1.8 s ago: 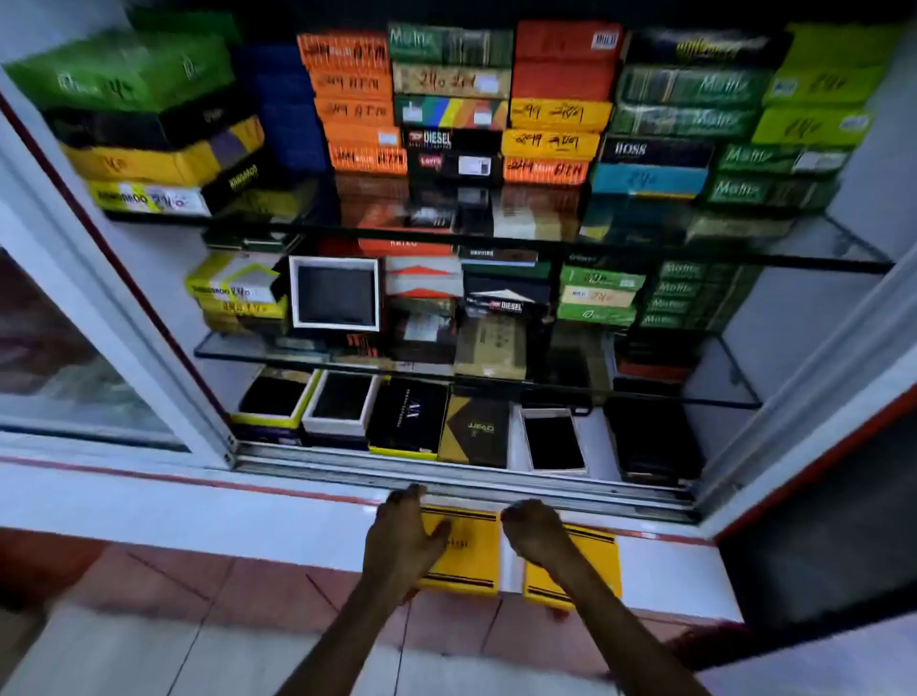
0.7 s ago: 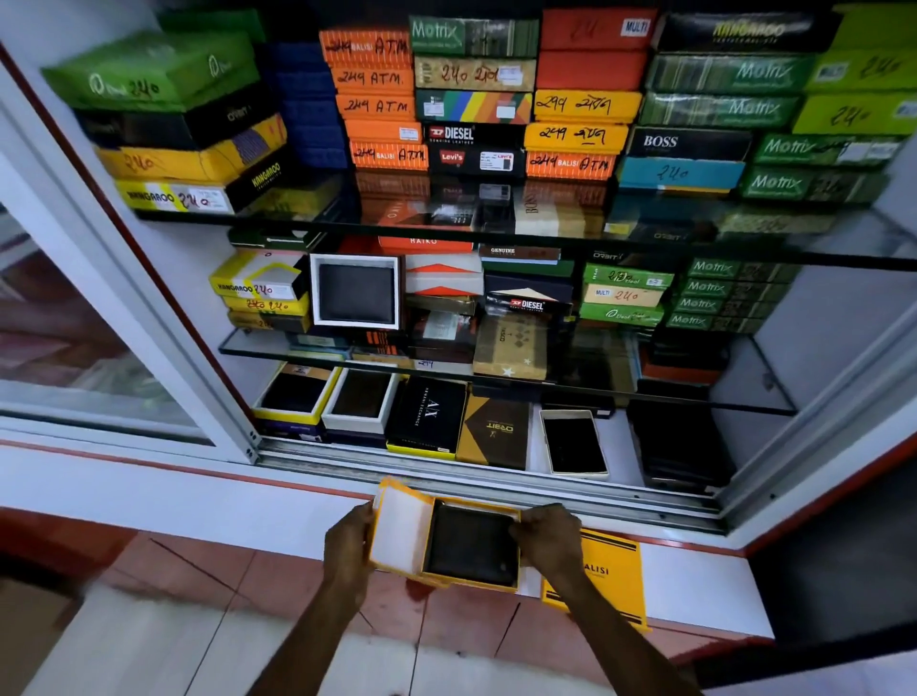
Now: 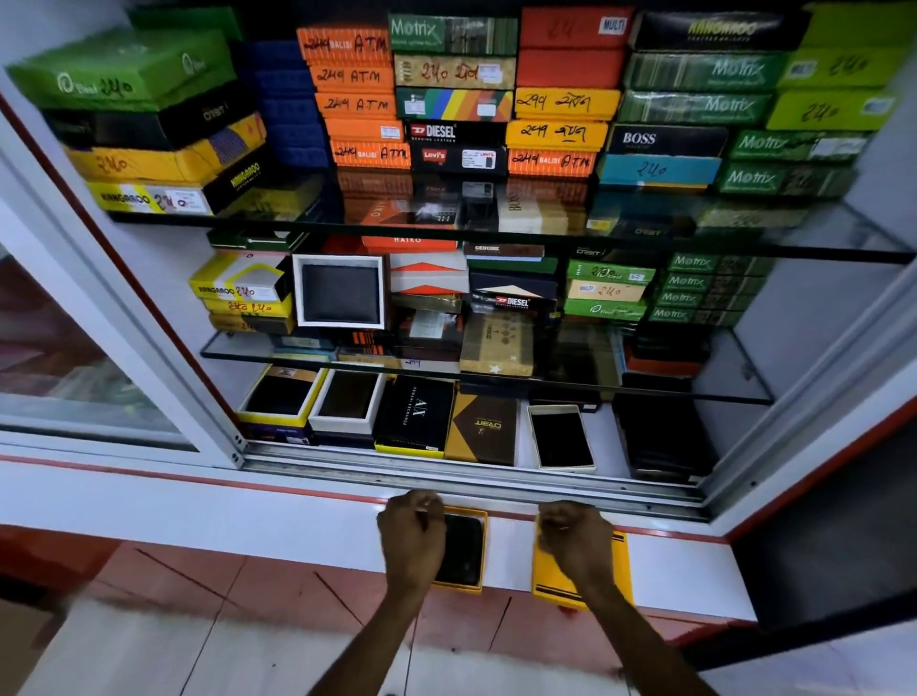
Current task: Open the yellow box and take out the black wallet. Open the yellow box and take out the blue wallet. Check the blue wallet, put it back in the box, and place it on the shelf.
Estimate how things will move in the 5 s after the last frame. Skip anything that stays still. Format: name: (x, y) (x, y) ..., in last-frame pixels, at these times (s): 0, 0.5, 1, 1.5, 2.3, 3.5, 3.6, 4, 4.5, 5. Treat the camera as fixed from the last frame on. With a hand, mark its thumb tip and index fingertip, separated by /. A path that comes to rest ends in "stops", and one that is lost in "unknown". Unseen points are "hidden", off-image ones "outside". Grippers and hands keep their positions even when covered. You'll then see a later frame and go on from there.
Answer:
yellow wallet box: (582, 564) (593, 563) (612, 562) (602, 562) (610, 565) stops
blue zip wallet: hidden hidden (621, 577) (580, 563) (569, 547) (517, 392) (517, 363) (538, 339) (531, 359) (586, 419)
left hand: (438, 502)/(444, 499) (603, 545)/(547, 526) (624, 538)/(564, 527) (516, 544)/(526, 541) (548, 508)/(556, 521) (480, 354)/(490, 356) (476, 350)/(486, 354) (500, 350)/(511, 358) (486, 340)/(505, 340) (560, 362)/(570, 372)
right hand: (546, 536)/(533, 521) (646, 530)/(620, 552) (632, 561)/(623, 563) (639, 560)/(633, 546) (587, 519)/(607, 522) (615, 378)/(623, 378) (603, 389)/(612, 391) (540, 421)/(543, 420) (639, 340)/(625, 345) (547, 328)/(540, 330)

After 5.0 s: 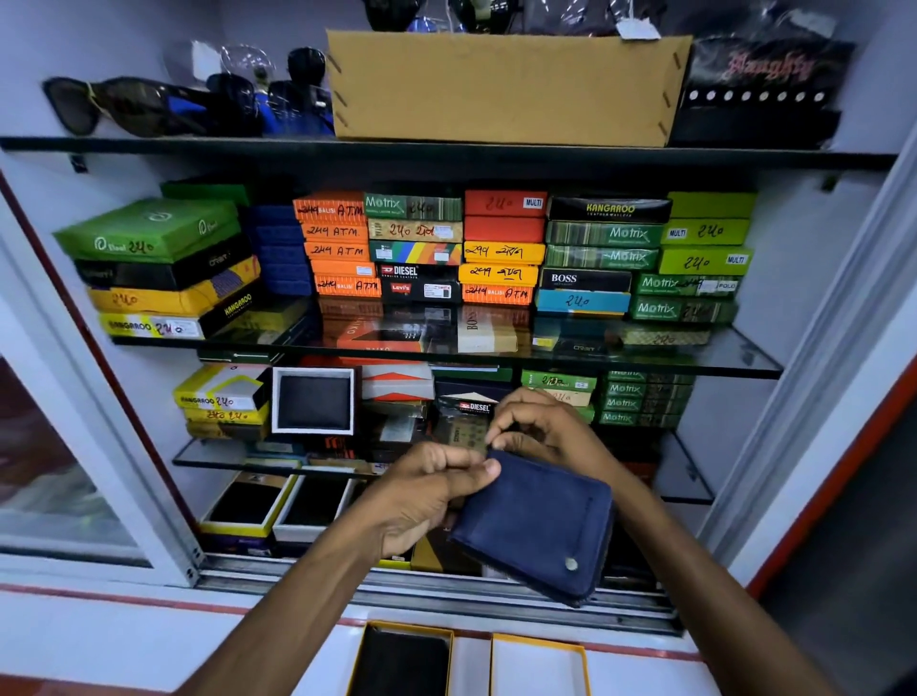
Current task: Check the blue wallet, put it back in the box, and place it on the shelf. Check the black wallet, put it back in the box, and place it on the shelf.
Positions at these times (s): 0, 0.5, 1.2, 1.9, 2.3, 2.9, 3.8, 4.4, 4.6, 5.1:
yellow wallet box: (539, 669) (539, 669) (539, 669) (549, 600) (549, 424) (539, 404) stops
black zip wallet: (403, 666) (403, 666) (403, 666) (403, 666) (403, 666) (403, 666) (395, 673) (394, 567) (402, 544) (394, 485)
blue zip wallet: (533, 524) (536, 487) (537, 659) (544, 606) (546, 428) (539, 407) stops
left hand: (498, 470)/(512, 478) (486, 509)/(487, 473) (508, 640)/(506, 640) (499, 578)/(497, 569) (503, 432)/(500, 406) (477, 446)/(470, 414) (372, 637)/(361, 656) (391, 534)/(397, 529) (404, 508)/(410, 503) (366, 462)/(377, 465)
right hand: (488, 439)/(485, 440) (589, 521)/(588, 472) (569, 649)/(568, 644) (594, 599)/(593, 592) (593, 425)/(596, 407) (569, 434)/(582, 410) (398, 664)/(444, 626) (429, 513)/(415, 482) (428, 491)/(408, 464) (471, 458)/(472, 451)

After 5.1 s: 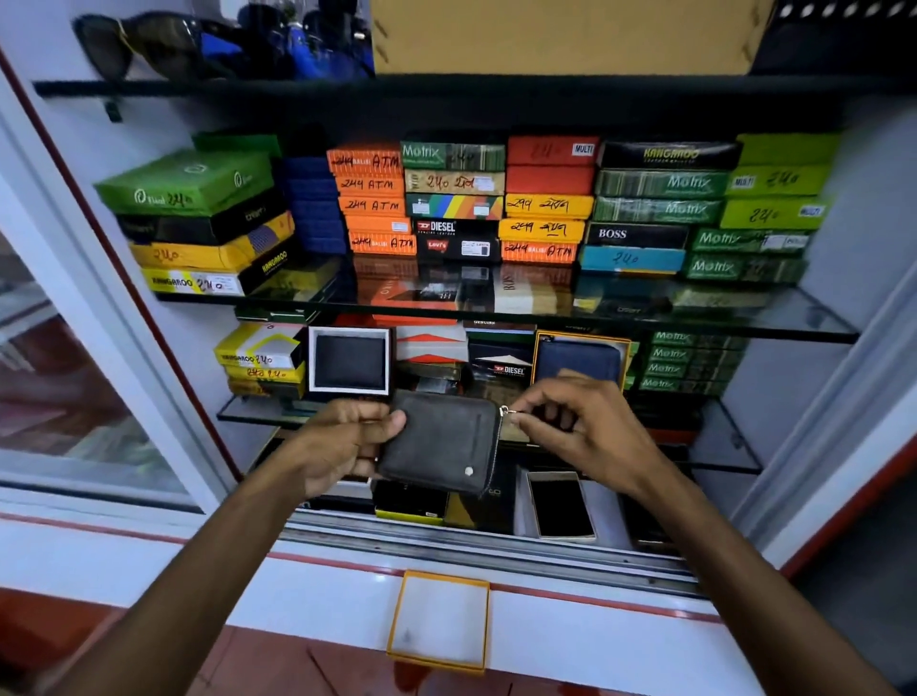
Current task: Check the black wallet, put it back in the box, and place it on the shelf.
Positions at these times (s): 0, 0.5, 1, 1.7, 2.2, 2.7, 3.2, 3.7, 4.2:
yellow wallet box: (440, 620) (440, 620) (440, 620) (440, 620) (440, 620) (440, 620) (437, 619) (456, 405) (468, 354)
black zip wallet: (440, 442) (473, 386) (467, 410) (506, 453) (496, 465) (439, 577) (435, 615) (452, 403) (464, 349)
left hand: (407, 420)/(417, 423) (446, 405)/(468, 410) (430, 414)/(444, 407) (461, 428)/(474, 433) (432, 481)/(462, 459) (414, 565)/(407, 559) (416, 598)/(410, 613) (427, 406)/(418, 390) (457, 371)/(434, 341)
right hand: (515, 418)/(516, 412) (468, 458)/(473, 455) (542, 398)/(537, 404) (588, 392)/(547, 408) (545, 480)/(544, 462) (480, 597)/(480, 593) (478, 619)/(480, 616) (504, 408)/(512, 394) (491, 374)/(515, 347)

